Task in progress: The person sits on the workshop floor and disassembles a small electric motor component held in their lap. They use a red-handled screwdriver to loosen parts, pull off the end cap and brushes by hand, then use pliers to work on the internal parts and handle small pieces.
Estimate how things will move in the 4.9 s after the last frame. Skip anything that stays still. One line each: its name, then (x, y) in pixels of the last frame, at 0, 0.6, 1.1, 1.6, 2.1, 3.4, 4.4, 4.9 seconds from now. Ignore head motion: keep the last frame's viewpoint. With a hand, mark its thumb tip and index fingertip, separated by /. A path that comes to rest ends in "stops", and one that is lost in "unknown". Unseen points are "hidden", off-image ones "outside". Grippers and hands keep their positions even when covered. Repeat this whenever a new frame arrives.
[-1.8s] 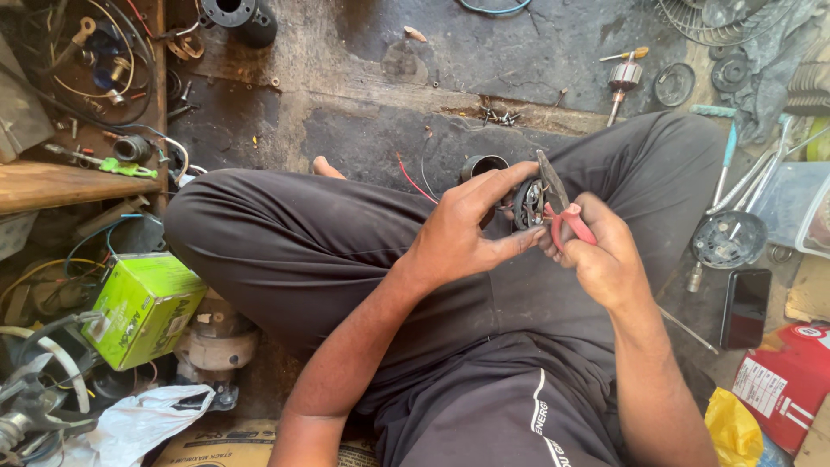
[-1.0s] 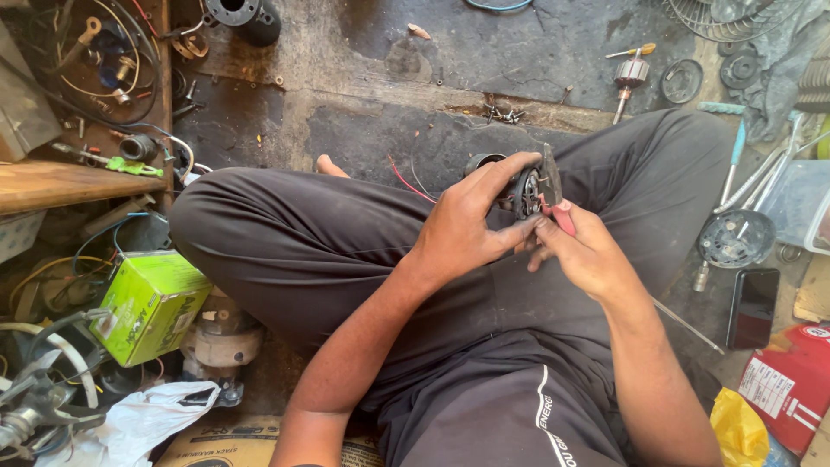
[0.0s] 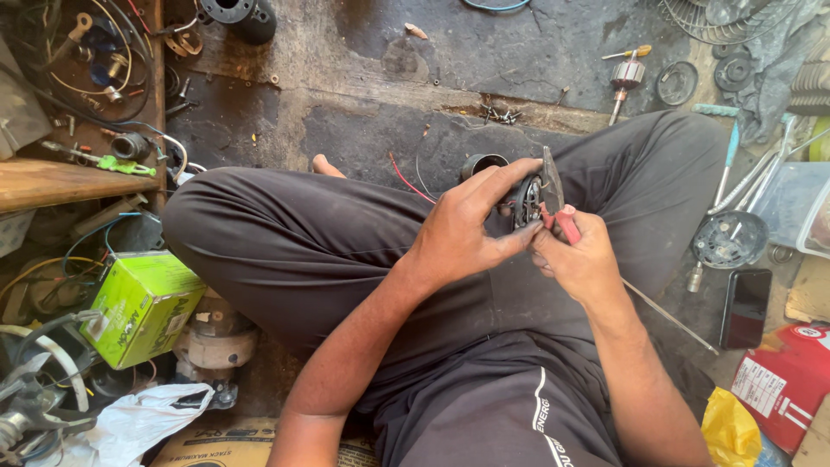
black motor brush-holder end cap with wires: (525, 201) (517, 195) (521, 200) (518, 204) (532, 199) (542, 200) (547, 198) (561, 197)
red-handled needle-nose pliers: (556, 202) (547, 200) (550, 203) (565, 194) (570, 93) stops
left hand: (533, 231)/(533, 160) (531, 223)/(522, 153) (533, 229)/(526, 160) (533, 230)/(525, 164) (538, 239)/(536, 161) (547, 231)/(558, 161) (551, 232)/(554, 171) (557, 234)/(560, 172)
right hand: (531, 228)/(533, 232) (543, 219)/(527, 230) (545, 227)/(527, 240) (558, 211)/(549, 210) (575, 115)/(587, 92) (564, 203)/(576, 194) (596, 198)/(601, 195) (587, 196)/(594, 188)

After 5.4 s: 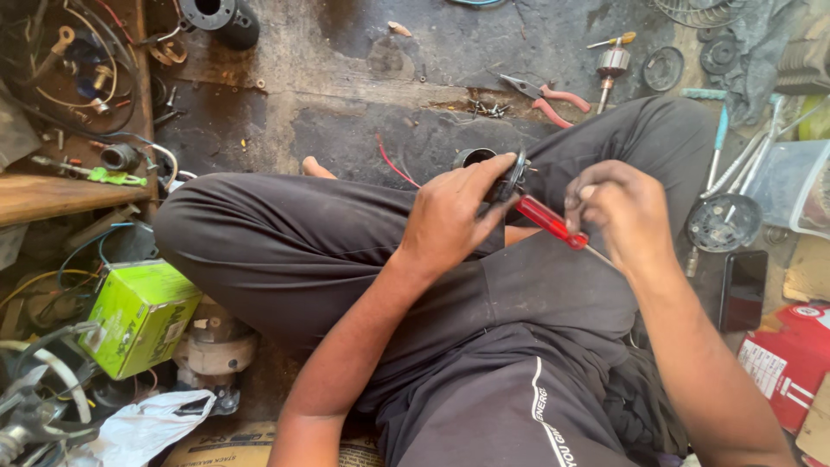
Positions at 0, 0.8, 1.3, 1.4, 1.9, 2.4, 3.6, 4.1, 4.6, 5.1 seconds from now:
black motor brush-holder end cap with wires: (514, 178) (536, 187) (522, 182) (524, 183) (526, 180) (529, 186) (427, 76) (426, 65) (444, 56) (439, 36)
left hand: (514, 202)/(513, 155) (527, 225)/(527, 169) (525, 216)/(512, 157) (524, 218)/(514, 159) (514, 215)/(518, 165) (518, 220)/(529, 165) (500, 76)/(492, 35) (506, 54)/(498, 16) (518, 40)/outside (502, 70)/(484, 14)
right hand: (590, 194)/(579, 190) (560, 184)/(565, 184) (545, 207)/(549, 193) (542, 208)/(547, 196) (553, 201)/(541, 205) (545, 204)/(552, 195) (629, 51)/(642, 43) (824, 2)/outside (769, 17)/(773, 24) (766, 1)/(774, 4)

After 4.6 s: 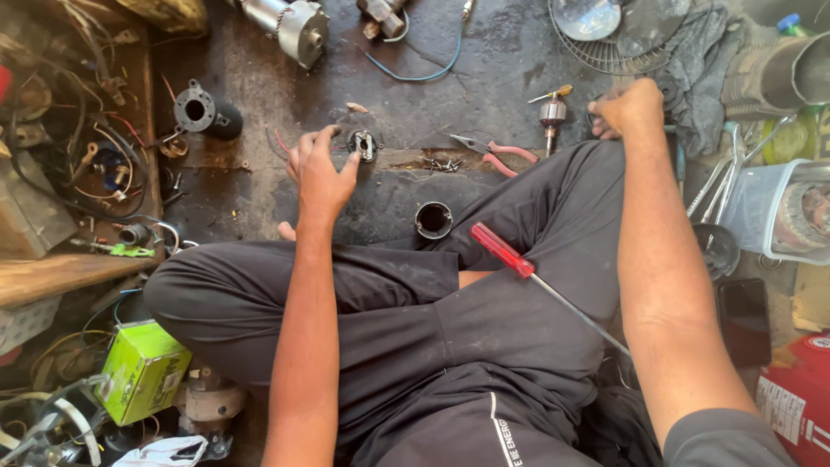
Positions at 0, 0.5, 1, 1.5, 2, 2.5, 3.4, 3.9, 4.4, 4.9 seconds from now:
small carbon brush: hidden hidden hidden hidden hidden hidden hidden hidden (358, 241) (369, 227)
left hand: (357, 158)/(338, 129) (329, 188)/(308, 153) (340, 172)/(318, 137) (344, 172)/(323, 138) (333, 157)/(294, 123) (335, 165)/(298, 135) (318, 253)/(303, 228) (315, 234)/(321, 217) (318, 239)/(333, 212) (312, 231)/(331, 210)
right hand: (594, 105)/(599, 110) (579, 97)/(586, 99) (583, 91)/(589, 85) (578, 98)/(581, 88) (587, 100)/(591, 81) (571, 116)/(575, 100) (363, 231)/(373, 207) (366, 239)/(370, 215) (358, 256)/(364, 235) (380, 238)/(368, 227)

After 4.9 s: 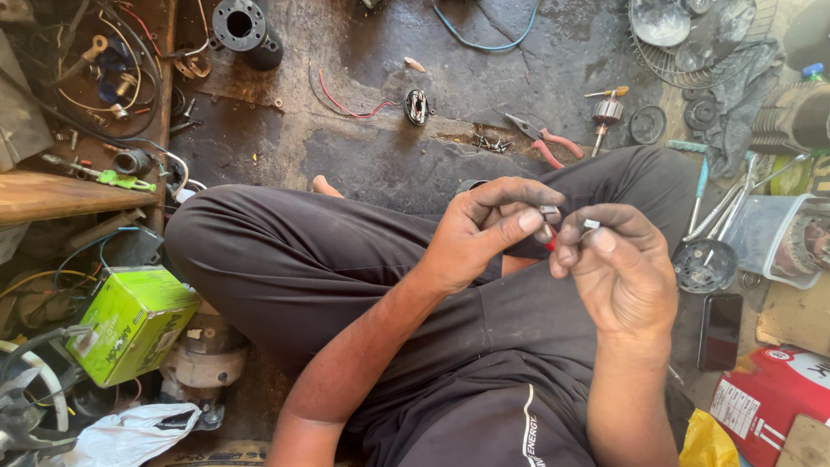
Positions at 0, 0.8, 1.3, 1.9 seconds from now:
small carbon brush: (591, 223) (561, 226) stops
left hand: (532, 219)/(550, 199) (535, 231)/(542, 218) (539, 232)/(545, 209) (484, 160)/(490, 134)
right hand: (606, 236)/(592, 223) (559, 237)/(574, 215) (567, 235)/(578, 218) (571, 230)/(579, 222)

